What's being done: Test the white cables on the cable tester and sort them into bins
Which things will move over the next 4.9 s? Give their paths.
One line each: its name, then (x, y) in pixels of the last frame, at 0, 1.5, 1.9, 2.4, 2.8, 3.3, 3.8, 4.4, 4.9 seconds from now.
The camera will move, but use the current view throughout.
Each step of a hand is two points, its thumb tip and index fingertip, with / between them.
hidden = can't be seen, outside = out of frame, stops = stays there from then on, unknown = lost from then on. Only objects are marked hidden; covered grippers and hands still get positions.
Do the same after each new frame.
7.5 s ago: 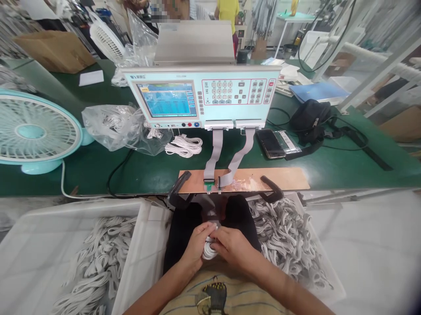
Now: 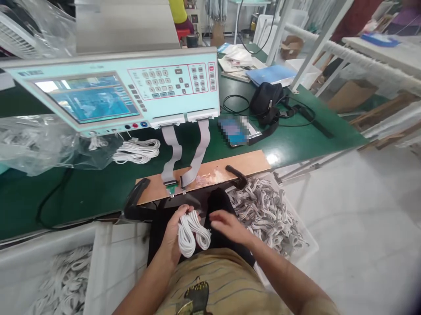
coiled white cable: (200, 232) (178, 237) (188, 210) (186, 212) (185, 210) (186, 210) (186, 209) (183, 210) (249, 212)
coiled white cable: (186, 236) (174, 252) (179, 235) (160, 238) (168, 233) (169, 237) (169, 224) (175, 238) (191, 237)
left hand: (189, 208)/(187, 208) (181, 221)/(179, 223) (182, 205)/(183, 208) (176, 206)/(179, 213) (173, 199)/(176, 210) (174, 197)/(177, 208) (171, 193)/(178, 204) (179, 206)/(181, 207) (201, 210)/(197, 217)
right hand: (214, 223)/(212, 217) (178, 244)/(172, 247) (185, 198)/(187, 203) (181, 198)/(183, 203) (181, 196)/(184, 201) (180, 196)/(180, 200) (178, 197)/(180, 198) (179, 196)/(183, 203) (248, 203)/(247, 209)

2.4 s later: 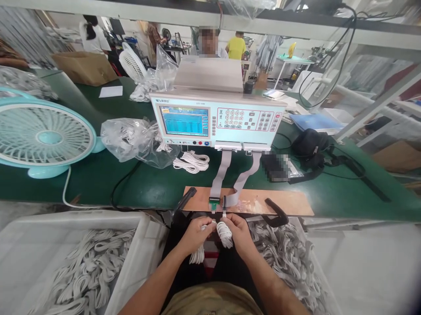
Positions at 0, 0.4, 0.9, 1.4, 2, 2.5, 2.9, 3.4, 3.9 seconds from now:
coiled white cable: (225, 234) (224, 231) (224, 231) (225, 230) (221, 230) (276, 255) hidden hidden hidden
coiled white cable: (197, 252) (205, 249) (204, 254) (206, 240) (209, 257) (223, 263) (234, 260) (220, 254) (213, 264)
left hand: (217, 224)/(217, 232) (215, 216)/(214, 228) (216, 215)/(214, 226) (216, 209)/(216, 222) (218, 224)/(218, 226) (235, 236)/(228, 242) (235, 239)/(234, 232) (221, 250)/(219, 249) (218, 238)/(214, 244)
right hand: (224, 218)/(222, 223) (225, 216)/(224, 221) (224, 215)/(220, 219) (223, 216)/(220, 217) (222, 215)/(222, 223) (276, 244)/(274, 251) (253, 243)/(248, 246) (224, 248)/(224, 250) (217, 253)/(220, 245)

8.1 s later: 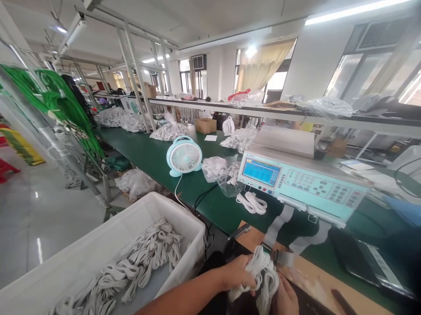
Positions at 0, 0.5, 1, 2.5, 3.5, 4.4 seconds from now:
coiled white cable: (242, 284) (245, 311) outside outside (271, 292) (271, 292)
coiled white cable: (257, 265) (254, 285) (249, 285) (236, 285) (250, 271) (252, 256)
left hand: (259, 289)/(263, 274) (252, 314)/(257, 293) (256, 310)/(258, 288) (248, 302)/(241, 305) (260, 285)/(264, 279) (264, 266)/(259, 270)

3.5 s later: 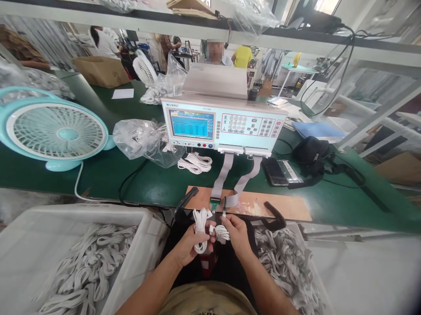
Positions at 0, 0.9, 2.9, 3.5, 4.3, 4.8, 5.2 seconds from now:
coiled white cable: (201, 229) (202, 213) (219, 253) (222, 257) (208, 273) (212, 256) (221, 234)
left hand: (211, 236)/(214, 227) (215, 215)/(211, 220) (224, 251)/(218, 244) (219, 255)/(225, 249) (217, 259)/(217, 264) (216, 242)/(214, 245) (216, 232)/(219, 226)

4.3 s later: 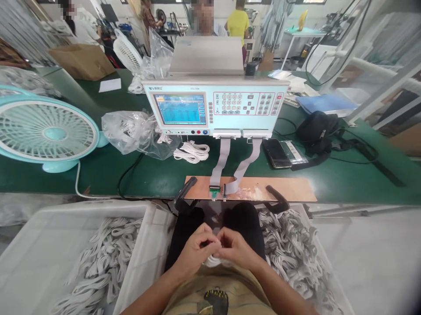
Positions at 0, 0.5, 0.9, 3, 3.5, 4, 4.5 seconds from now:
coiled white cable: (212, 258) (214, 242) (223, 221) hidden hidden (223, 216) (216, 220)
coiled white cable: hidden hidden hidden outside outside (201, 232) (203, 230)
left hand: (220, 245)/(220, 250) (218, 229)/(216, 232) (217, 220)/(220, 213) outside outside (206, 206)/(208, 215) (217, 214)/(214, 216)
right hand: (214, 253)/(218, 246) (221, 232)/(220, 236) (224, 206)/(222, 211) unknown

